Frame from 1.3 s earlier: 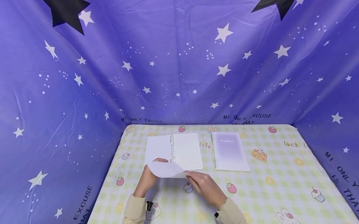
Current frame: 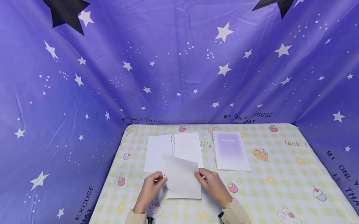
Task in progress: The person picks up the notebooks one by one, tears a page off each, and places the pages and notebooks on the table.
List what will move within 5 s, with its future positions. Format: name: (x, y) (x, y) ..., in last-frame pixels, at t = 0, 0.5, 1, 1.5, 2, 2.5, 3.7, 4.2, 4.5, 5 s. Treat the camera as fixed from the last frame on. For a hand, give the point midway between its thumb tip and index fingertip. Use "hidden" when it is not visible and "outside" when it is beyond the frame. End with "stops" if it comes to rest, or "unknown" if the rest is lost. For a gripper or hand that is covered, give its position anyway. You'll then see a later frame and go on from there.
white lined notebook page: (182, 178) (184, 187) (187, 194) (187, 195) (188, 196) (184, 198) stops
left hand: (171, 179) (173, 188) (176, 192) (176, 193) (176, 193) (176, 192) (156, 165) (153, 165) stops
right hand: (200, 177) (203, 187) (206, 192) (206, 195) (206, 195) (207, 195) (188, 171) (180, 167) (175, 165) (171, 166)

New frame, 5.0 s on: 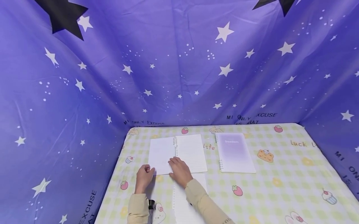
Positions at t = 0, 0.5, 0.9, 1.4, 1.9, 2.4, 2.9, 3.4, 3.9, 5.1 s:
blue lettered spiral notebook: (177, 154) (177, 154) (177, 154) (177, 154) (177, 153) (179, 153) (182, 153) (186, 153) (188, 152) (188, 151)
left hand: (155, 168) (154, 168) (153, 168) (152, 165) (153, 161) (159, 158) (166, 156) (172, 153) (178, 159) (188, 164)
right hand: (173, 169) (173, 170) (173, 169) (173, 169) (171, 167) (172, 165) (172, 161) (176, 157) (181, 155) (201, 156)

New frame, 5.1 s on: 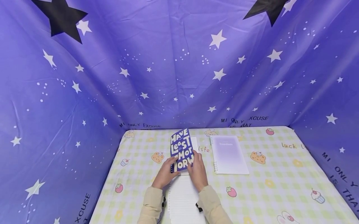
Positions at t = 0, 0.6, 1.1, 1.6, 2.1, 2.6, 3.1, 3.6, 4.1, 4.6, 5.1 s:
left hand: (183, 165) (184, 167) (183, 167) (182, 166) (184, 169) (188, 165) (203, 167) (217, 170) (226, 171) (228, 172) (230, 172)
right hand: (196, 157) (199, 162) (197, 166) (196, 166) (198, 167) (201, 164) (219, 161) (239, 164) (246, 169) stops

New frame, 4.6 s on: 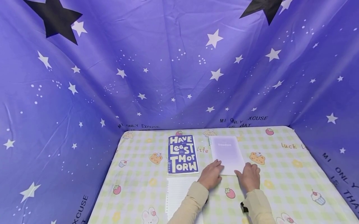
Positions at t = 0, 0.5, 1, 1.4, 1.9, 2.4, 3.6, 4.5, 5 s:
lilac gradient spiral notebook: (227, 156) (227, 155) (227, 155) (227, 154) (226, 152) (224, 150) (216, 155) stops
left hand: (227, 173) (229, 173) (229, 173) (226, 170) (225, 167) (224, 165) (209, 160) (191, 160) (189, 167)
right hand: (247, 170) (247, 170) (248, 168) (249, 163) (245, 158) (238, 154) (210, 159) (204, 168) (206, 172)

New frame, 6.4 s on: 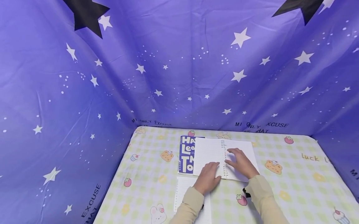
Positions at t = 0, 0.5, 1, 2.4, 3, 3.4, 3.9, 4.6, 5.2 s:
white lined notebook page: (245, 156) (245, 156) (245, 156) (245, 156) (245, 156) (233, 158) (234, 155) stops
left hand: (225, 170) (231, 176) stops
right hand: (232, 155) (234, 150) (232, 147) (232, 146) (232, 147) (235, 144) (243, 144) (251, 143) (251, 145)

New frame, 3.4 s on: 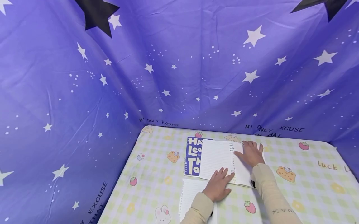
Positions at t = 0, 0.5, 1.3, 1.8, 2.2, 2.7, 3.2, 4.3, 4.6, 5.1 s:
white lined notebook page: (244, 167) (245, 163) (247, 163) (246, 164) (246, 164) (250, 168) (253, 172) (243, 170) (243, 175) (241, 188)
right hand: (244, 148) (252, 148) (261, 147) (261, 149) (260, 149) (257, 152) (252, 157) (248, 169) (248, 172) (253, 174)

